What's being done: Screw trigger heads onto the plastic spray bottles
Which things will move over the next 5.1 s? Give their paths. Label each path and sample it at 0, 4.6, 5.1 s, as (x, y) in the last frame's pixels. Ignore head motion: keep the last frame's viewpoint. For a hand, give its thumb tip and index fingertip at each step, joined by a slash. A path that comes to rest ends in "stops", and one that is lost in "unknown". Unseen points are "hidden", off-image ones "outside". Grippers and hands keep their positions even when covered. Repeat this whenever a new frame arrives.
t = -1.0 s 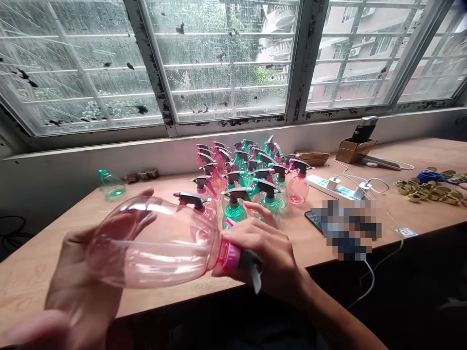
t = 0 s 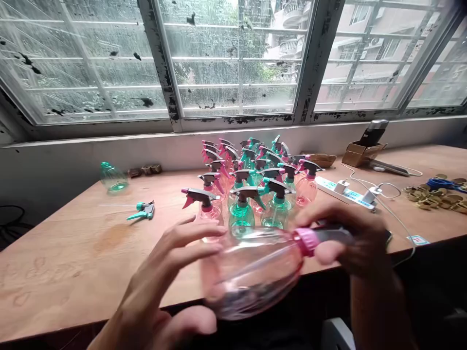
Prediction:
pink spray bottle with trigger head: (259, 269) (316, 203) (316, 203)
teal and black trigger head: (143, 211) (315, 257) (299, 255)
left hand: (209, 311)/(220, 248) outside/(48, 233) (192, 331)/(119, 203)
right hand: (313, 258)/(304, 237) (305, 250)/(285, 246) (280, 246)/(270, 237)

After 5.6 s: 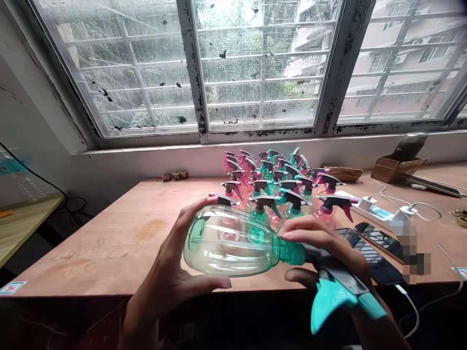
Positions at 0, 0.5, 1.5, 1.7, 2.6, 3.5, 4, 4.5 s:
clear green plastic bottle: (232, 242) (232, 249) (228, 239) (226, 242) (226, 233) (227, 228) (231, 228) (234, 222)
teal and black trigger head: (332, 280) (333, 268) (330, 255) (330, 254) (326, 250) (322, 256) (326, 251) (320, 243)
left hand: (227, 286)/(205, 203) (233, 297)/(191, 200) (233, 275)/(187, 196) (230, 275)/(198, 197) (228, 272)/(197, 194) (230, 265)/(194, 192) (237, 259)/(204, 194) (239, 246)/(205, 196)
right hand: (289, 272)/(285, 236) (275, 266)/(282, 239) (272, 252)/(281, 236) (274, 259)/(283, 238) (270, 252)/(282, 236) (270, 256)/(280, 236) (270, 254)/(282, 234) (273, 247)/(282, 228)

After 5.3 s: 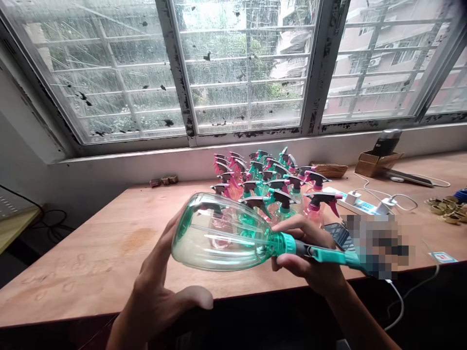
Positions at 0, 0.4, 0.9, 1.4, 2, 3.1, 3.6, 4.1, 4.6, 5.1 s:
clear green plastic bottle: (223, 234) (227, 229) (225, 226) (226, 226) (228, 225) (228, 223) (228, 222) (223, 229) (223, 224) (217, 229)
teal and black trigger head: (318, 252) (322, 242) (323, 241) (332, 252) (334, 253) (335, 258) (332, 255) (329, 253) (324, 243) (319, 252)
left hand: (210, 284)/(190, 218) (211, 256)/(189, 224) (208, 251)/(186, 227) (204, 252)/(189, 225) (210, 254)/(188, 217) (200, 243)/(191, 216) (207, 251)/(190, 215) (203, 247)/(190, 221) (206, 261)/(184, 223) (207, 261)/(180, 226)
right hand: (272, 263)/(274, 238) (283, 245)/(276, 231) (278, 239)/(278, 226) (284, 256)/(283, 234) (283, 252)/(286, 231) (280, 261)/(286, 232) (275, 256)/(286, 229) (277, 257)/(284, 231) (274, 244)/(280, 229) (268, 252)/(278, 231)

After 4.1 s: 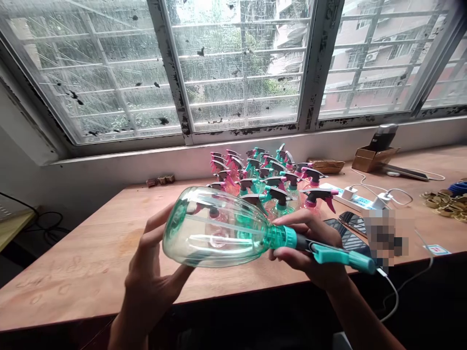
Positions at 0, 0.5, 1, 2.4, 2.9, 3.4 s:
clear green plastic bottle: (216, 228) (216, 223) (211, 229) (213, 226) (211, 232) (207, 234)
teal and black trigger head: (323, 251) (317, 240) (313, 249) (322, 250) (321, 251) (311, 252)
left hand: (197, 247)/(182, 221) (201, 261)/(177, 223) (201, 261)/(172, 227) unknown
right hand: (270, 255)/(278, 229) (267, 242)/(274, 227) (262, 250)/(272, 229) (266, 251)/(277, 227) (265, 254)/(275, 229) (257, 251)/(270, 231)

